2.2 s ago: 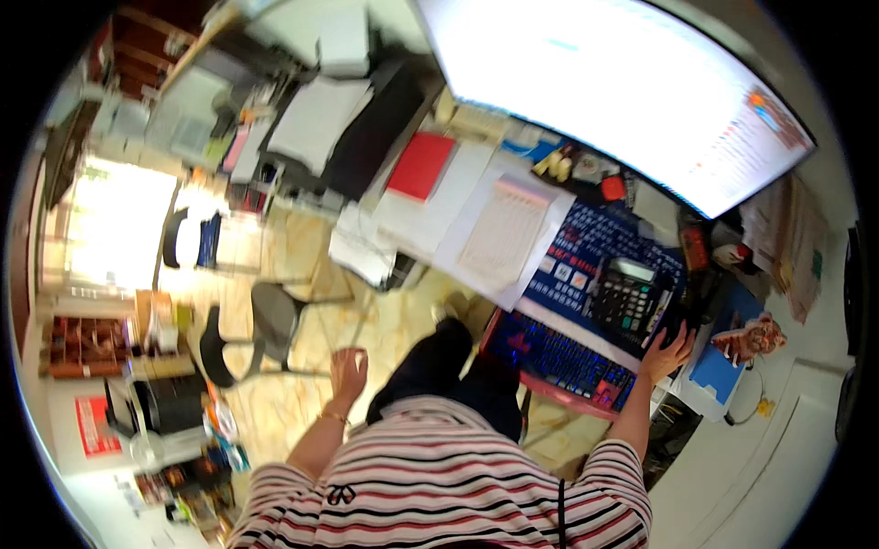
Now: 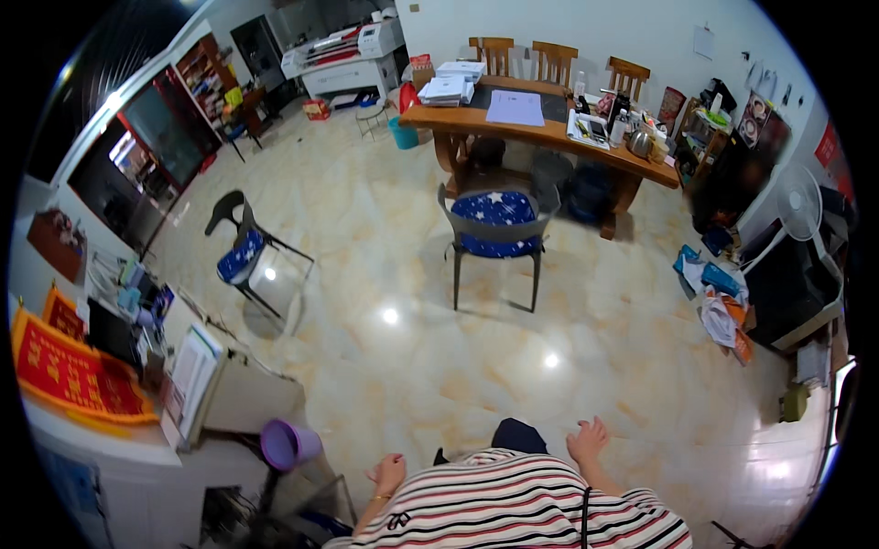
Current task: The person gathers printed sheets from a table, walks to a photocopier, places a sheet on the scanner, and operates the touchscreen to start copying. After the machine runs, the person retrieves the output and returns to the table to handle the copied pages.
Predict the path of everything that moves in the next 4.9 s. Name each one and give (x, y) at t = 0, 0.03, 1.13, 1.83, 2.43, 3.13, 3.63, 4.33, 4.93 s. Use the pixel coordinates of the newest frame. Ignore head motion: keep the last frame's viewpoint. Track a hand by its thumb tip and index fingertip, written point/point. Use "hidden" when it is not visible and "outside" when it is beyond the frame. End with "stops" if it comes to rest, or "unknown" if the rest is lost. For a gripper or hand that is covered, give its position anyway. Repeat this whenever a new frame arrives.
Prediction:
gray chair with blue star cushion: (496, 231) (496, 231) (492, 211) (497, 205) (517, 150) hidden hidden hidden hidden
thick white printed document: (442, 88) (442, 88) (442, 88) (442, 88) (447, 87) (448, 82) (461, 68) (501, 80) (502, 94)
left hand: (398, 462)/(397, 460) (399, 448)/(398, 446) (323, 181)/(322, 181) (429, 120)/(430, 122) (436, 112)/(438, 117) (434, 105)/(435, 110) (449, 95)/(447, 98) (493, 107)/(493, 111) (490, 122)/(489, 127)
right hand: (570, 435)/(582, 421) (569, 426)/(580, 411) (467, 255)/(468, 253) (444, 219)/(450, 222) (535, 140)/(541, 134) (525, 142)/(528, 138) (527, 146)/(530, 145) (525, 145)/(527, 146) (535, 113)/(537, 108)

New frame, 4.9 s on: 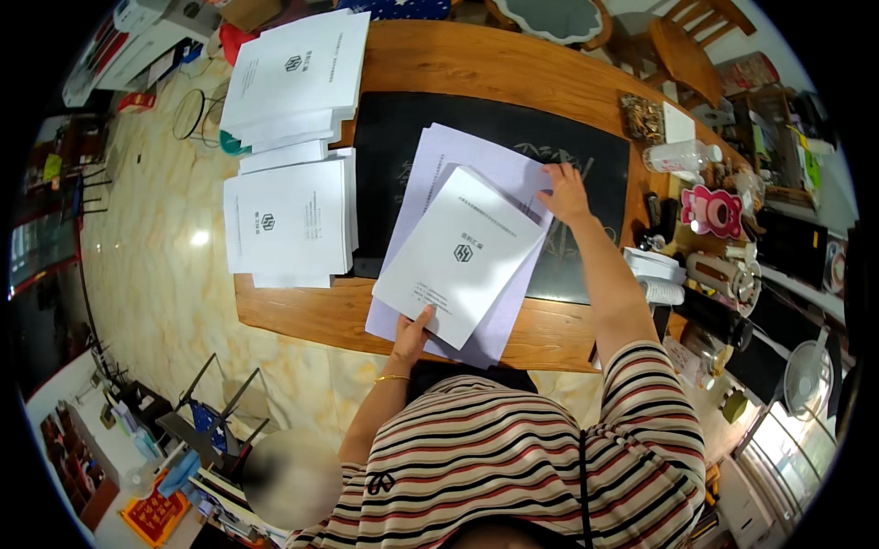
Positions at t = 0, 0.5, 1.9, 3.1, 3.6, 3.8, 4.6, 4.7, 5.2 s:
thick white printed document: (459, 257) (454, 253) (474, 357) (414, 395) (389, 397) hidden hidden hidden hidden
large lavender cover sheets: (463, 236) (463, 236) (633, 264) (479, 343) (505, 287) (510, 235) (517, 244) (518, 241) (513, 222)
left hand: (430, 308)/(429, 297) (434, 312)/(434, 303) (446, 352)/(445, 336) (416, 378)/(419, 362) (421, 368)/(412, 346) (432, 339)/(415, 316) (434, 337)/(404, 301) (436, 330)/(404, 296) (435, 325)/(413, 307)
right hand: (541, 195)/(546, 173) (537, 192)/(546, 163) (681, 351)/(698, 338) (527, 359)/(517, 347) (542, 379)/(563, 360) (537, 353)/(564, 330) (554, 352)/(585, 321) (552, 345)/(588, 317) (530, 326)/(557, 306)

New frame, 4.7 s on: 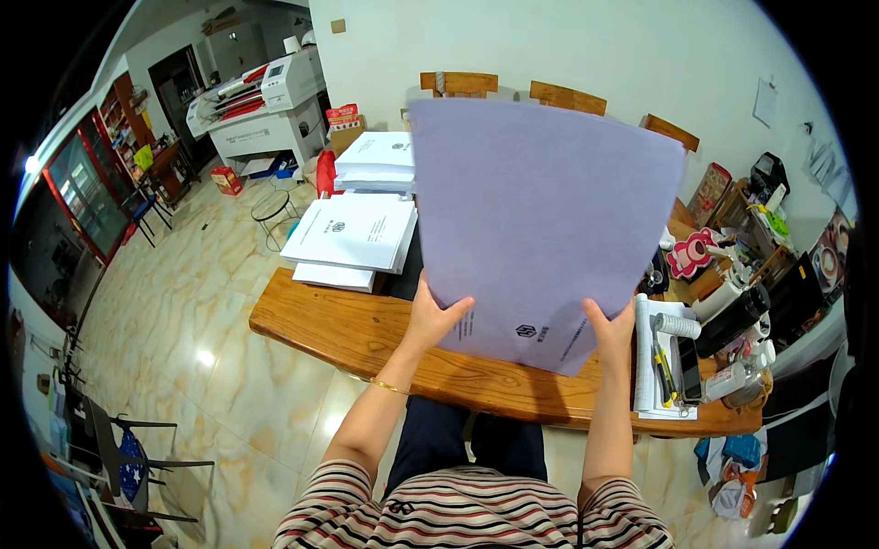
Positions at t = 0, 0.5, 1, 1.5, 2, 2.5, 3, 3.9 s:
large lavender cover sheets: (538, 226) (535, 224) (535, 221) (535, 223) (540, 229) (533, 225) (520, 238) (507, 385)
left hand: (469, 298)/(446, 260) (468, 299)/(450, 279) (469, 306)/(451, 271) (468, 309)/(452, 280) (475, 311)/(461, 288) (474, 311)/(455, 289) (463, 326)/(453, 309) (466, 427)/(461, 415)
right hand: (585, 301)/(609, 278) (560, 322)/(582, 307) (580, 289)/(608, 269) (583, 309)/(590, 291) (608, 281)/(625, 250) (573, 320)/(582, 306) (550, 350)/(562, 334) (565, 441)/(559, 433)

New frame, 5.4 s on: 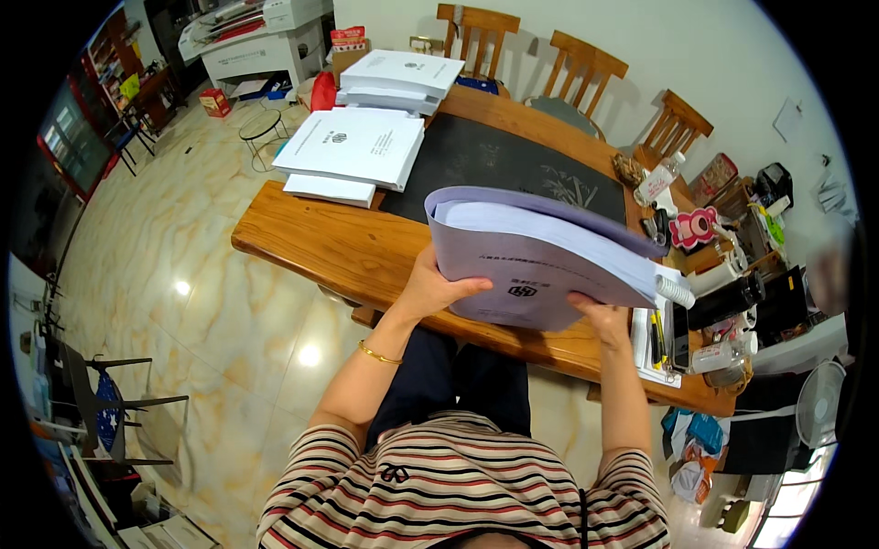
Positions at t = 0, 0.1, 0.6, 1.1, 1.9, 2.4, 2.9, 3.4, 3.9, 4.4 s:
thick white printed document: (543, 236) (553, 228) (551, 241) (538, 224) (550, 210) (553, 214) (551, 221) (551, 229) (569, 237) (565, 244)
large lavender cover sheets: (522, 279) (533, 279) (528, 287) (527, 264) (536, 257) (535, 263) (532, 270) (533, 275) (549, 284) (546, 287)
left hand: (489, 288)/(480, 243) (489, 294)/(479, 251) (489, 302)/(487, 277) (486, 283)/(481, 249) (480, 279)/(477, 239) (485, 278)/(481, 237) (487, 284)/(485, 242) (485, 291)/(484, 247) (494, 246)/(490, 211) (470, 233)/(472, 192)
right hand: (567, 297)/(588, 261) (571, 294)/(586, 262) (575, 295)/(585, 264) (587, 270)/(593, 245) (627, 250)/(622, 224) (628, 263)/(626, 249) (614, 272)/(626, 263) (621, 282)/(629, 262) (624, 285)/(628, 266) (620, 289)/(626, 274)

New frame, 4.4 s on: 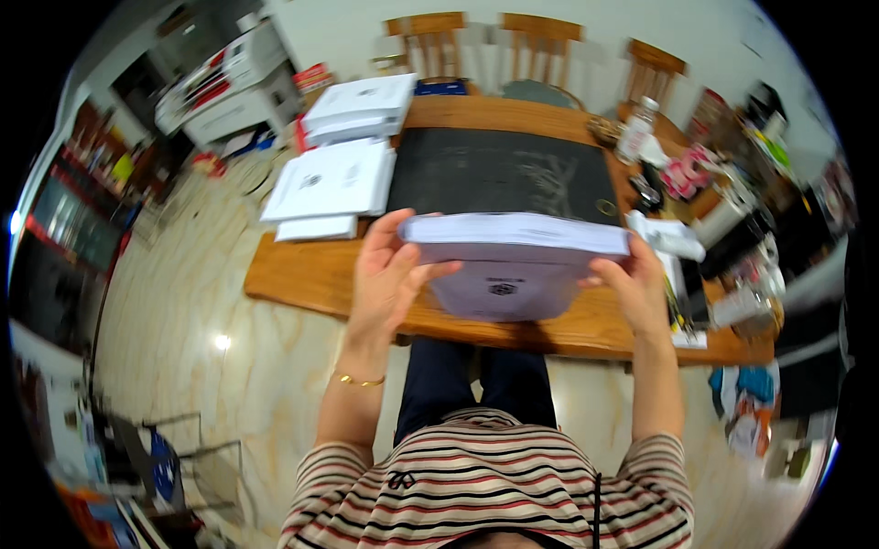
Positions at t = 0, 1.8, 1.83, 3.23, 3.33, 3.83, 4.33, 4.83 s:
thick white printed document: (515, 232) (516, 250) (516, 250) (524, 244) (520, 240) (529, 237) (535, 214) (541, 210)
left hand: (413, 247)/(408, 209) (401, 251)/(402, 247) (401, 251)/(402, 247) (403, 252)/(403, 240) (402, 251)/(403, 237) (403, 250)/(407, 238) (402, 233)/(403, 226) (404, 228)/(391, 261)
right hand: (594, 262)/(599, 244) (599, 275)/(607, 250) (599, 274)/(607, 249) (584, 261)/(612, 239) (584, 258)/(612, 237) (588, 256)/(615, 235) (595, 246)/(622, 232) (595, 246)/(621, 230)

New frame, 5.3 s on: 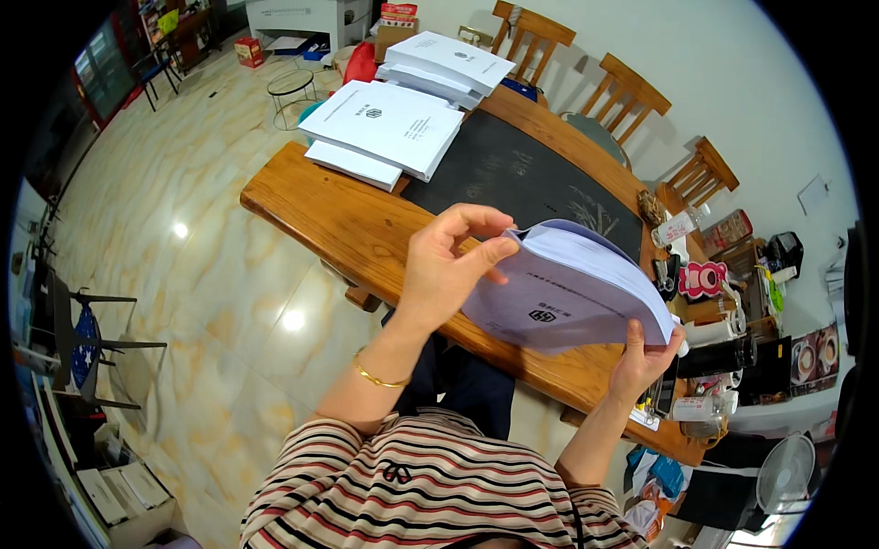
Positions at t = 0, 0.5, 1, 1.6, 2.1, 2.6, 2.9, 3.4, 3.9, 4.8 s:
thick white printed document: (602, 268) (600, 268) (600, 269) (497, 345) (511, 324) (522, 288) (546, 289) (407, 114) hidden hidden
large lavender cover sheets: (556, 305) (556, 307) (558, 306) (527, 278) (526, 258) (434, 199) (399, 230) (157, 237) (352, 134) (390, 152)
left hand: (510, 237)/(505, 231) (511, 246)/(503, 244) (514, 277)/(520, 229) (494, 298)/(478, 253) (459, 285)/(462, 257) (449, 285)/(451, 272) (382, 302)/(379, 284) (150, 332)/(144, 318) (327, 179)/(319, 168) (448, 96)/(456, 80)
right hand: (635, 322)/(662, 317) (635, 323)/(662, 317) (640, 321)/(667, 316) (589, 244)/(594, 252) (581, 277)/(577, 278) (561, 305)/(569, 297) (582, 314)/(584, 299) (449, 120)/(457, 120) (470, 147)/(456, 163) (519, 184)/(529, 186)

